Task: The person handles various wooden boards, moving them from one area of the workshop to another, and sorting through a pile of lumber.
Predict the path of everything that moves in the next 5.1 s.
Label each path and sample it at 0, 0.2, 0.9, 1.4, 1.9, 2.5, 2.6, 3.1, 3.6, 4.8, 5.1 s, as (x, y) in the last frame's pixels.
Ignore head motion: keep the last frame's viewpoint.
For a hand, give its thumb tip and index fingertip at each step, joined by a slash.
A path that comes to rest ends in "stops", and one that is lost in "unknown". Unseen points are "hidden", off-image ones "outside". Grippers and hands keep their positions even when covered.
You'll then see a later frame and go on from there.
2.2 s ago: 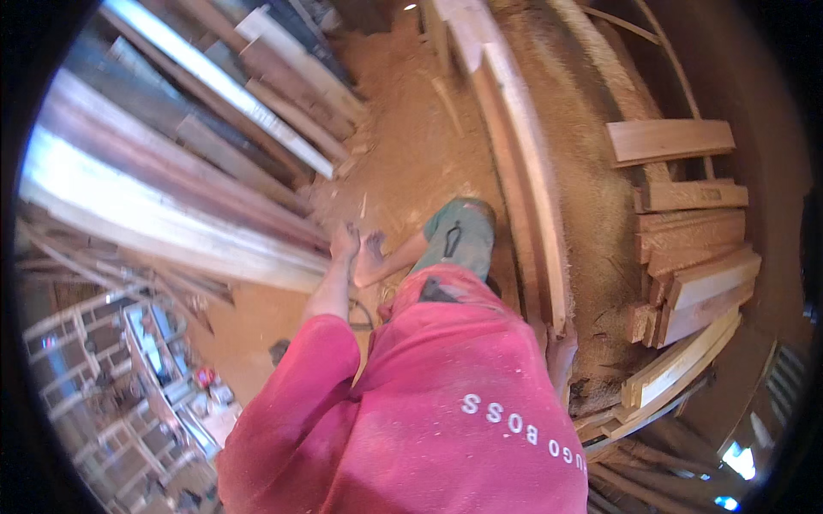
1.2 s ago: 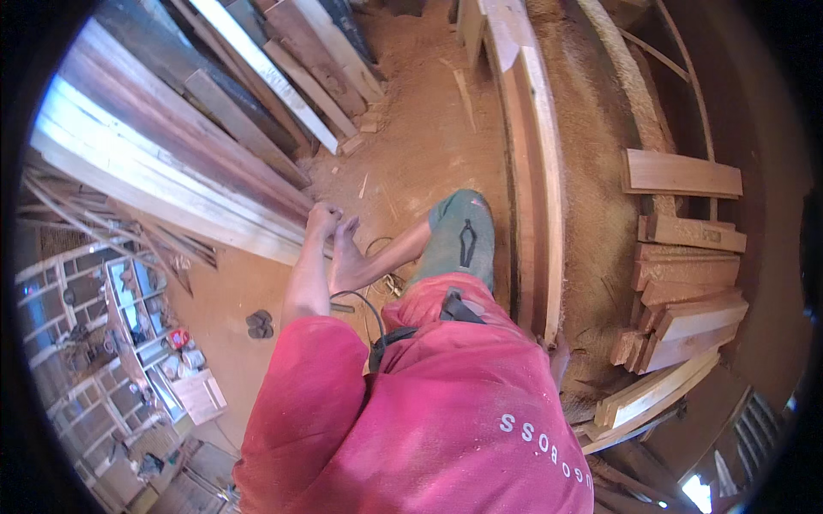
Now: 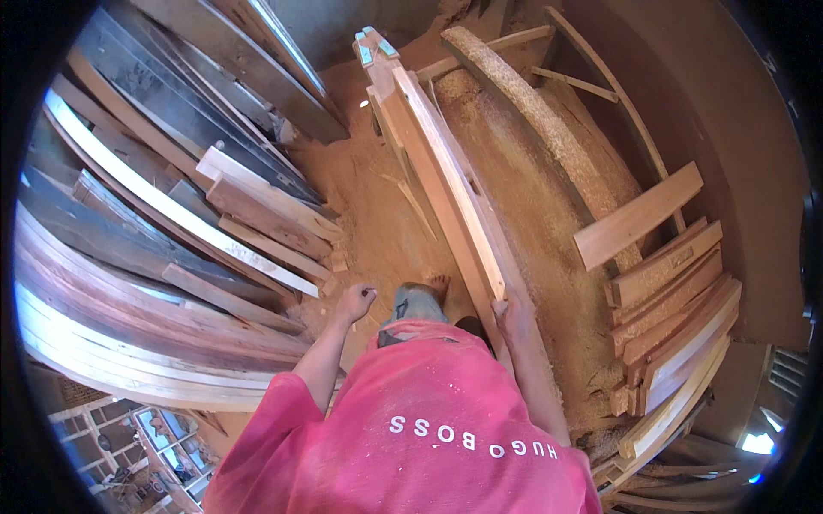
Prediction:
wide reddish-brown plank: (693, 351) (693, 351) (693, 351) (693, 351) (693, 351) (684, 368) (684, 368) (695, 367) (707, 329) (703, 337) (703, 337)
dark reddish plank with a pale edge: hidden hidden hidden hidden hidden hidden hidden (684, 401) (684, 401) (675, 393) (653, 424)
left hand: (378, 289)/(376, 287) (351, 283)/(347, 281) (350, 283)/(345, 281) (442, 271)/(437, 270) (441, 330)/(434, 317) (498, 359)/(494, 342) (492, 360)/(486, 343) (476, 344)/(469, 328) (534, 368)/(533, 348) (449, 366)/(441, 354) (498, 368)/(492, 358)
right hand: (498, 302)/(509, 292) (486, 251)/(497, 238) (480, 222)/(491, 213) (558, 432)/(559, 432) (617, 428)/(617, 426) (628, 402)/(650, 408) (629, 402)/(650, 407) (651, 398)/(670, 395) (671, 335)/(688, 326) (624, 404)/(641, 417) (571, 449)/(601, 458)

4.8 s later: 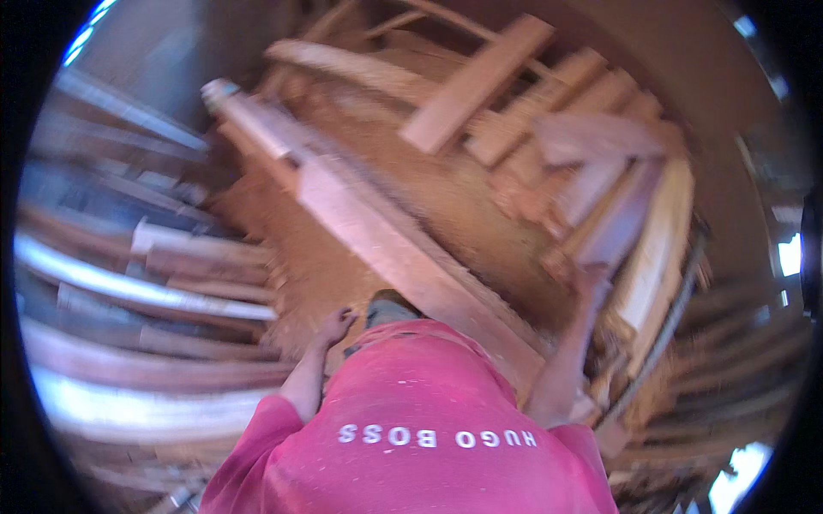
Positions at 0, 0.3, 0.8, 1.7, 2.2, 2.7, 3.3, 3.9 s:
dark reddish plank with a pale edge: (624, 216) (607, 261) (559, 332) (365, 282) (272, 278) (255, 242) (158, 144) (192, 102)
left hand: (354, 315)/(349, 310) (389, 292)/(386, 287) (553, 311)/(541, 314) (360, 293)/(367, 292) (240, 255)/(278, 245) (226, 232)/(248, 215) (128, 152)/(139, 145) (220, 118)/(228, 102)
right hand: (569, 263)/(607, 268) (525, 342)/(576, 336) (452, 449)/(506, 441) (444, 436)/(479, 421) (433, 397)/(455, 378) (414, 326)/(402, 311) (360, 213)/(350, 186) (309, 131)/(340, 90)

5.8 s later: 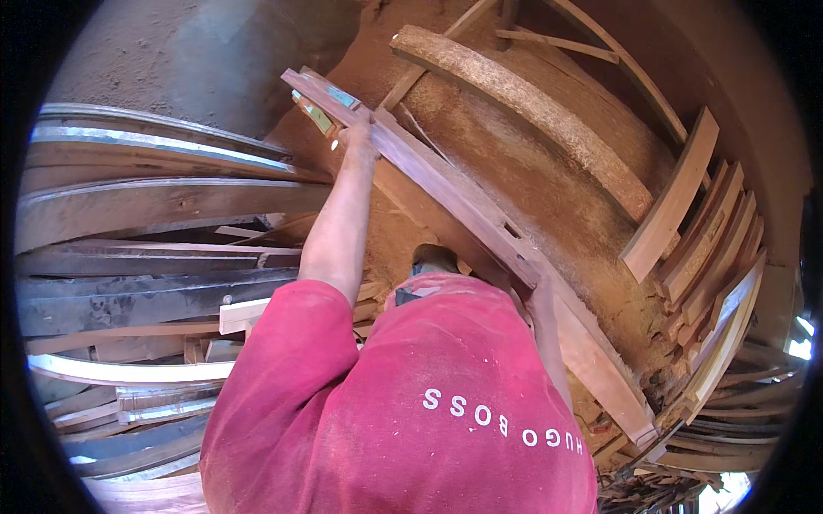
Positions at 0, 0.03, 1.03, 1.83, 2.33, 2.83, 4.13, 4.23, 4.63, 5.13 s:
dark reddish plank with a pale edge: (418, 167) (417, 168) (417, 170) (414, 171) (406, 180) (408, 185) (404, 182) (400, 181) (385, 176) (491, 95)
left hand: (371, 111)/(364, 114) (370, 113)/(363, 116) (371, 117)/(361, 118) (369, 116)/(360, 117) (357, 126)/(355, 123) (351, 114)/(341, 126) (389, 122)/(351, 146) (386, 124)/(358, 140) (352, 143)/(343, 128) (428, 128)/(433, 92)
right hand: (513, 280)/(516, 264) (513, 280)/(516, 263) (510, 281)/(515, 267) (515, 278)/(518, 272) (514, 281)/(516, 269) (521, 282)/(518, 268) (592, 351)/(599, 344) (594, 355)/(600, 348) (584, 337)/(591, 330) (641, 259)/(674, 252)

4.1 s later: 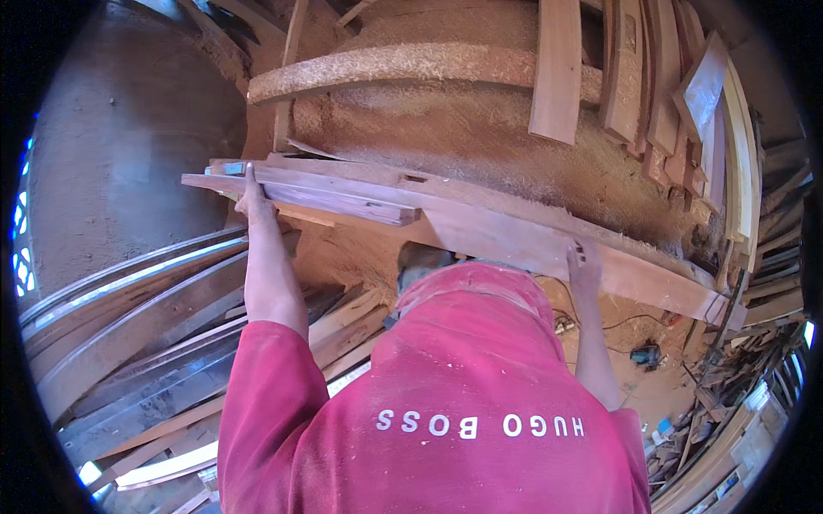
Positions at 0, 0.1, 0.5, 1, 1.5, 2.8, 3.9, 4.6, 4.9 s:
dark reddish plank with a pale edge: (298, 198) (299, 199) (276, 204) (240, 113) (304, 195) (299, 186) (300, 191) (297, 199) (298, 199)
left hand: (252, 166)/(247, 198) (256, 167)/(253, 190) (236, 198)/(229, 191) (223, 167)/(214, 143) (293, 206)/(304, 185) (241, 167)/(248, 169) (243, 170)/(249, 170) (224, 175)/(239, 171) (275, 186)/(291, 188)
right hand: (569, 250)/(574, 238) (572, 253)/(578, 242) (535, 240)/(542, 228) (477, 117)/(519, 78) (453, 237)/(468, 208) (437, 215)/(435, 206) (427, 220)/(427, 211) (424, 228)/(417, 212) (428, 231)/(426, 207)

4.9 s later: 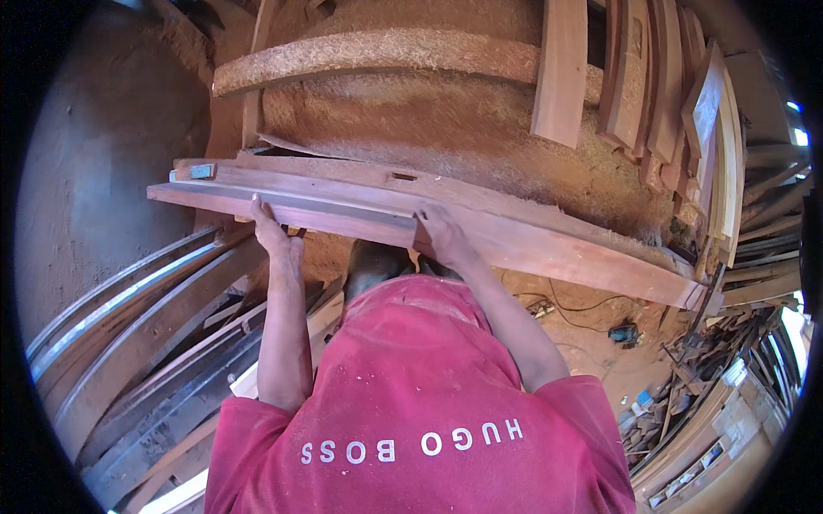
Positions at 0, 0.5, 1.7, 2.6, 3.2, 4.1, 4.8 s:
dark reddish plank with a pale edge: (280, 211) (281, 211) (282, 210) (291, 199) (224, 206) (228, 115) (283, 138)
left hand: (253, 199)/(269, 196) (271, 188)/(275, 191) (277, 191)/(269, 198) (286, 180)/(270, 219) (194, 244)/(201, 228) (273, 162)/(275, 153) (362, 243)/(354, 242)
right hand: (423, 237)/(421, 212) (545, 250)/(550, 238) (407, 235)/(403, 216) (387, 177)/(384, 163) (218, 199)/(215, 169) (231, 156)/(221, 123) (254, 135)/(214, 128)

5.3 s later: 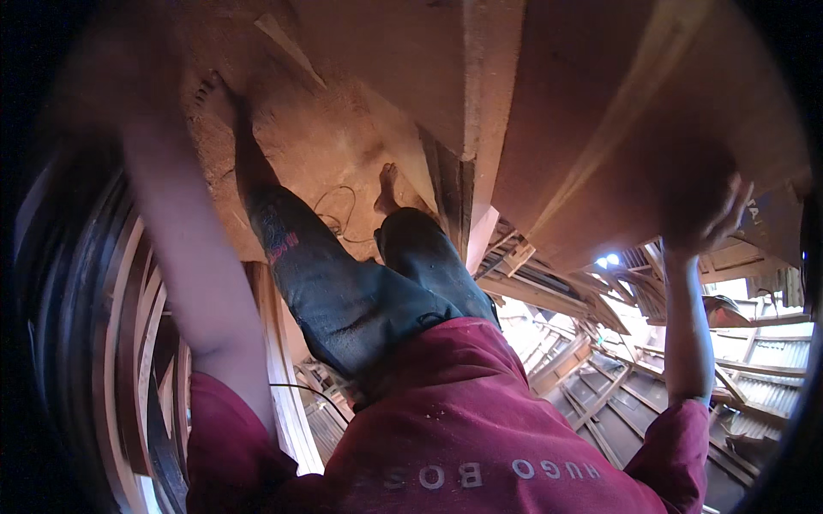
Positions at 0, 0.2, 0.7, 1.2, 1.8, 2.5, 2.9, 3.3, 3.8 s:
dark reddish plank with a pale edge: (669, 148) (675, 204) (616, 220) (574, 182) (563, 130) (578, 41) outside (617, 0) (622, 88)
left hand: (160, 35)/(186, 12) (173, 33)/outside (664, 230)/(657, 171) (624, 182)/(584, 139) (578, 157)/(549, 130) unknown
right hand: (692, 187)/(735, 174) (733, 146)/(740, 111) (675, 200)/(676, 159) (511, 228)/(529, 211) (507, 220)/(523, 207) (605, 202)/(607, 183) (676, 162)/(687, 111) (690, 140)/(702, 89) (671, 201)/(692, 173)

